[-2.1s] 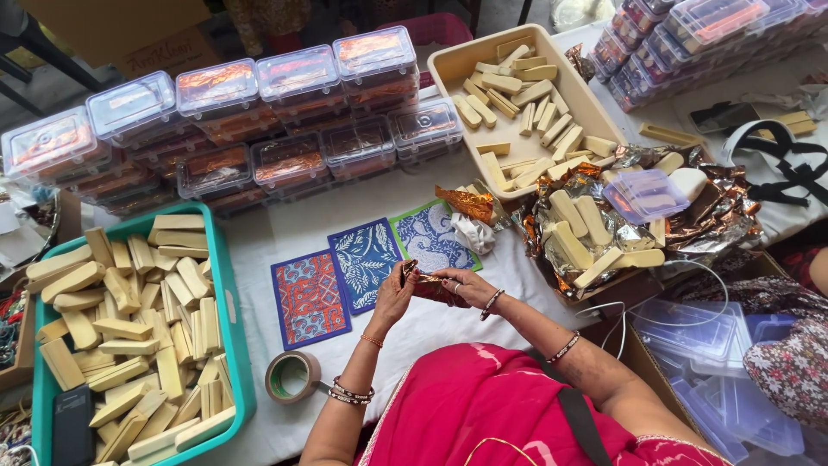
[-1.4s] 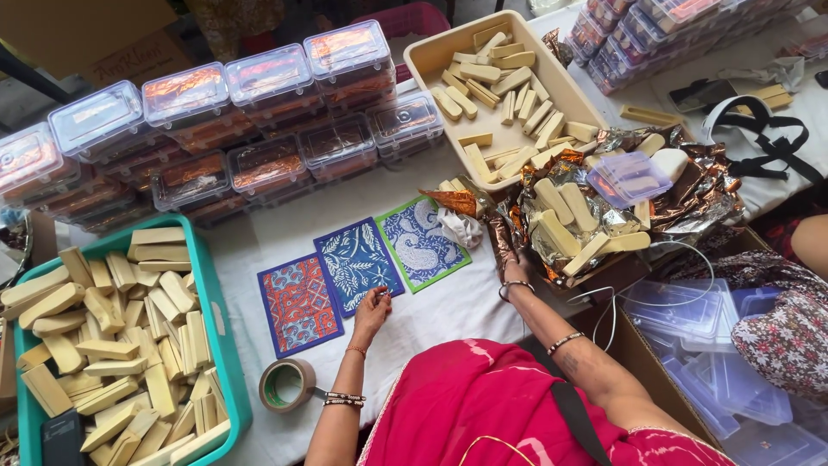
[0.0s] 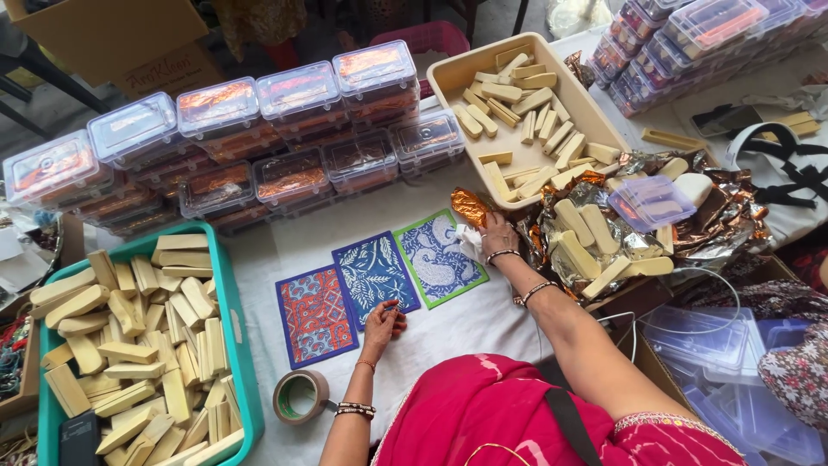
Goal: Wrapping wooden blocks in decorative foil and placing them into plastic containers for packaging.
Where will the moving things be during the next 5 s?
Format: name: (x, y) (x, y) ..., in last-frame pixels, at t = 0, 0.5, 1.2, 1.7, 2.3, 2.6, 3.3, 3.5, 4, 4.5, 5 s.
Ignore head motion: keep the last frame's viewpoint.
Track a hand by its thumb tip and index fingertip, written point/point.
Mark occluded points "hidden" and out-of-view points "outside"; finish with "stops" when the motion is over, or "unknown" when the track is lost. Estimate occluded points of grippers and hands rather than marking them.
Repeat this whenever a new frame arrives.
orange and silver foil sheet: (470, 207) (469, 204) (401, 270) (409, 271) (409, 275) (407, 287) (404, 273) stops
crumpled white cloth: (470, 241) (468, 240) (459, 252) (452, 261) (474, 231) stops
left hand: (396, 307)/(399, 301) (396, 306)/(398, 300) (400, 309)/(378, 297) (405, 296)/(395, 278) (403, 305)/(399, 302) (405, 327)/(409, 324) (406, 306)/(404, 300) (397, 294)/(393, 288) (390, 278)/(385, 277) (391, 279)/(383, 268) (397, 307)/(394, 281)
right hand: (479, 228)/(487, 214) (478, 227)/(489, 202) (434, 281)/(411, 263) (472, 271)/(455, 252) (441, 287)/(428, 265) (441, 276)/(431, 267) (417, 294)/(401, 274) (424, 272)/(418, 270) (430, 278)/(439, 273) (417, 296)/(405, 278) (421, 293)/(403, 277)

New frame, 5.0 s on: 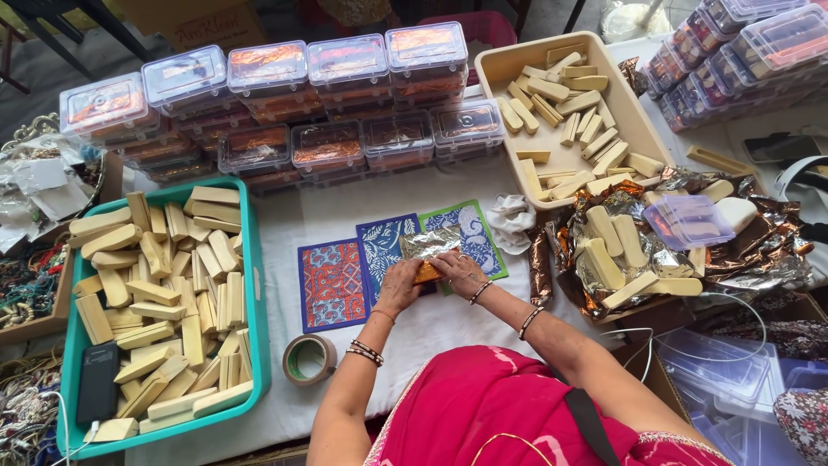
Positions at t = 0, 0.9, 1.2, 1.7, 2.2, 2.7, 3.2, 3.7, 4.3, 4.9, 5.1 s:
orange and silver foil sheet: (430, 252) (432, 262) (431, 262) (432, 270) (433, 272) (430, 275) (431, 268) (434, 264) (431, 266) (453, 269) (491, 259)
left hand: (420, 286)/(421, 261) (424, 274)/(419, 253) (428, 286)/(420, 263) (422, 277)/(419, 264) (422, 273)/(422, 262) (424, 284)/(420, 265) (426, 268)/(428, 262) (411, 263)/(399, 247) (427, 271)/(430, 261) (443, 282)/(435, 274) (426, 292)/(422, 285)
right hand: (445, 276)/(431, 258) (445, 262)/(443, 257) (448, 267)/(443, 253) (449, 267)/(443, 253) (450, 265)/(443, 256) (448, 278)/(439, 262) (444, 273)/(437, 257) (442, 274)/(441, 260) (437, 271)/(435, 256) (461, 289)/(469, 261) (492, 280)/(505, 256)

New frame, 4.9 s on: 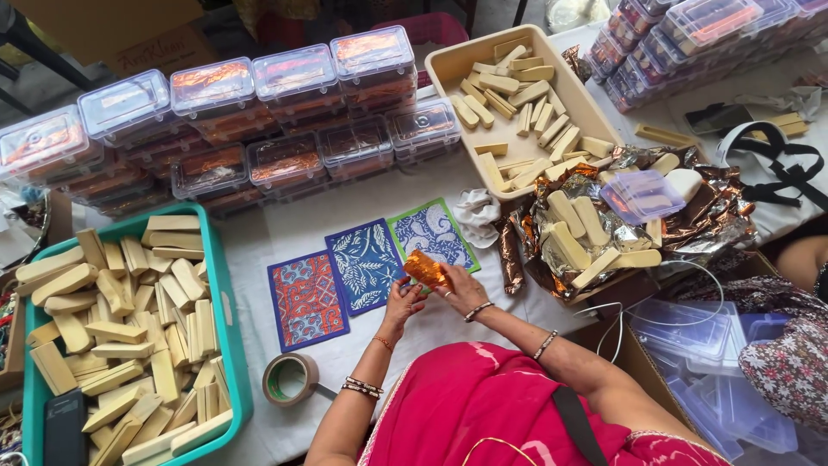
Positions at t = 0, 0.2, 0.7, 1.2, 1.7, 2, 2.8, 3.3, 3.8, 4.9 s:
orange and silver foil sheet: (426, 271) (462, 256) (482, 249) (481, 256) stops
clear plastic hinged container: hidden hidden hidden hidden outside outside outside outside (395, 290) (390, 301)
left hand: (419, 285)/(411, 278) (404, 297)/(400, 290) (406, 301)/(405, 295) (274, 366)/(271, 364) outside outside outside outside/(221, 457) (386, 325)/(384, 296) (376, 317)/(361, 298)
right hand: (437, 289)/(441, 260) (466, 276)/(475, 251) (481, 270)/(492, 249) (484, 273)/(492, 245) (487, 276)/(492, 247) (491, 276)/(496, 248) (489, 275)/(494, 245) (489, 276)/(494, 247) (489, 280)/(495, 251) (449, 306)/(448, 296)

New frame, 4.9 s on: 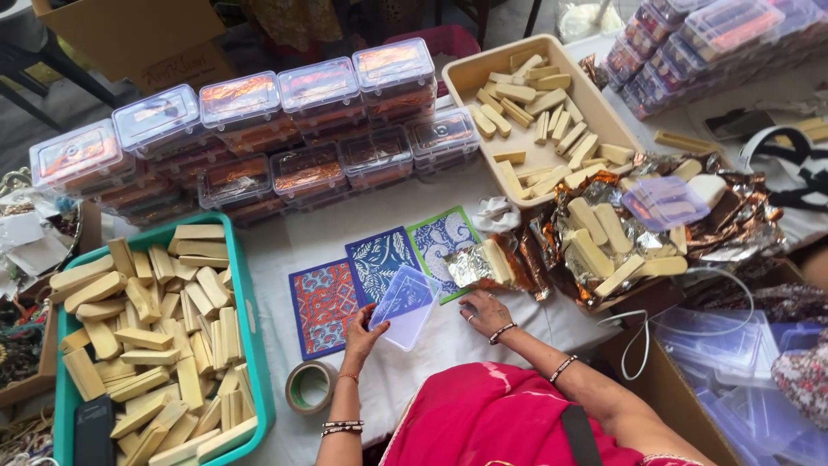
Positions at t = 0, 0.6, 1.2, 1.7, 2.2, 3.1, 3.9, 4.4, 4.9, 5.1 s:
clear plastic hinged container: (404, 307) (408, 310) (409, 308) (403, 294) (404, 278) (404, 277) (401, 271) (374, 260) (385, 252) (387, 255)
left hand: (390, 323)/(376, 304) (393, 325)/(377, 306) (395, 321)/(377, 306) (415, 334)/(381, 296) (403, 318)/(368, 280) (404, 314)/(377, 279) (381, 288)/(364, 275) (347, 279)/(335, 277) (398, 279)/(382, 259) (409, 301)/(409, 282)
right hand: (462, 313)/(462, 303) (472, 306)/(470, 302) (471, 300)/(469, 298) (464, 297)/(463, 296) (465, 300)/(464, 296) (442, 290)/(442, 279) (433, 269)/(429, 269) (520, 257)/(523, 250) (496, 273)/(510, 252) (495, 275)/(508, 254)

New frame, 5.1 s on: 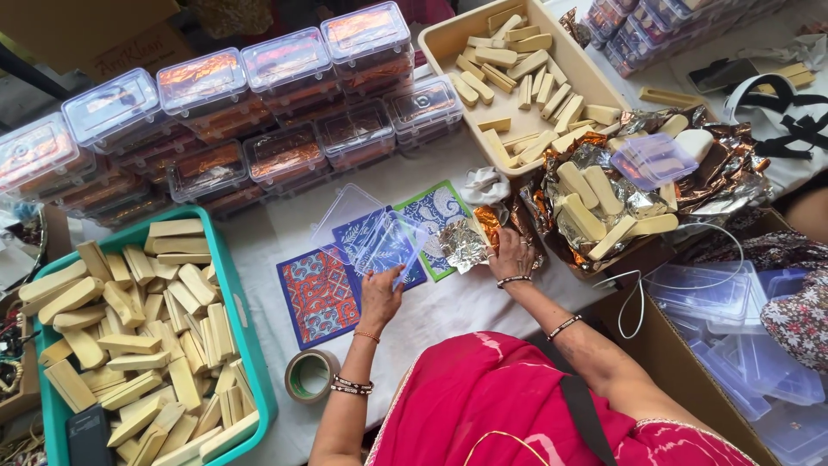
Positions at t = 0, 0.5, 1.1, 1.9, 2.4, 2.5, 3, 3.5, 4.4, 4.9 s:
orange and silver foil sheet: (471, 239) (472, 241) (472, 243) (437, 264) (435, 268) (434, 269) (441, 259) (446, 258) (444, 254) (445, 242)
small stack of wooden blocks: (482, 233) (481, 235) (480, 236) (447, 262) (445, 257) (444, 256) (442, 250) (443, 250) (437, 250) (434, 244)
clear plastic hinged container: (378, 238) (381, 241) (347, 227) (335, 231) stops
left hand: (403, 283)/(403, 264) (419, 286)/(419, 267) (374, 266)/(386, 250) (405, 257)/(391, 252) (426, 291)/(406, 268) (426, 293)/(406, 270) (399, 274)/(404, 259) (406, 287)/(417, 282) (451, 301)/(453, 291) (458, 287)/(457, 269)
right hand: (489, 250)/(500, 227) (487, 250)/(496, 227) (489, 252)/(494, 229) (462, 269)/(460, 248) (456, 267)/(448, 246) (456, 266)/(447, 246) (476, 273)/(455, 267) (474, 286)/(453, 277) (443, 258)/(446, 231) (445, 259)/(449, 232)

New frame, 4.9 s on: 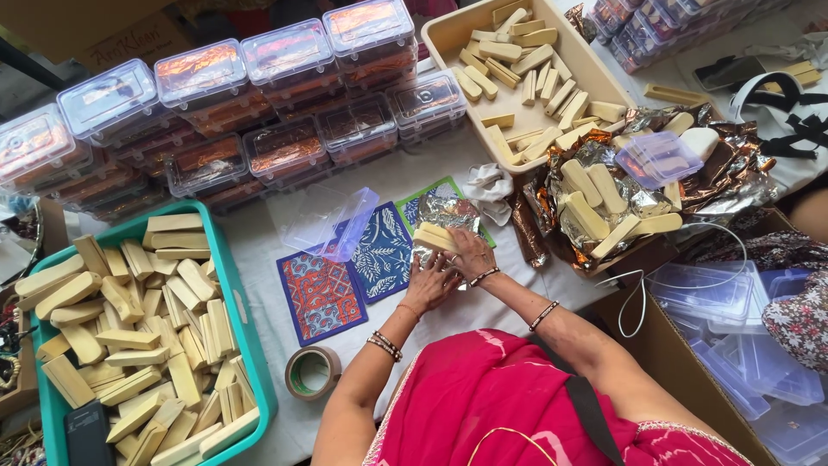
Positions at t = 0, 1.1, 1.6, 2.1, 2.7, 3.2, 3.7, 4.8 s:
orange and silver foil sheet: (446, 236) (445, 233) (442, 232) (436, 232) (416, 233) stops
small stack of wooden blocks: (436, 238) (447, 243) (424, 242) (444, 237) (433, 238) (415, 247) (418, 258) (418, 258)
left hand: (460, 281)/(459, 263) (458, 284)/(455, 259) (467, 296)/(459, 267) (466, 289)/(460, 262) (452, 291)/(443, 257) (459, 287)/(446, 259) (413, 273)/(399, 247) (431, 361)/(463, 286)
right hand: (446, 253)/(451, 226) (454, 258)/(460, 232) (434, 256)/(438, 229) (447, 249)/(456, 229) (439, 248)/(445, 226) (427, 257)/(425, 231) (433, 265)/(420, 242) (436, 268)/(424, 245)

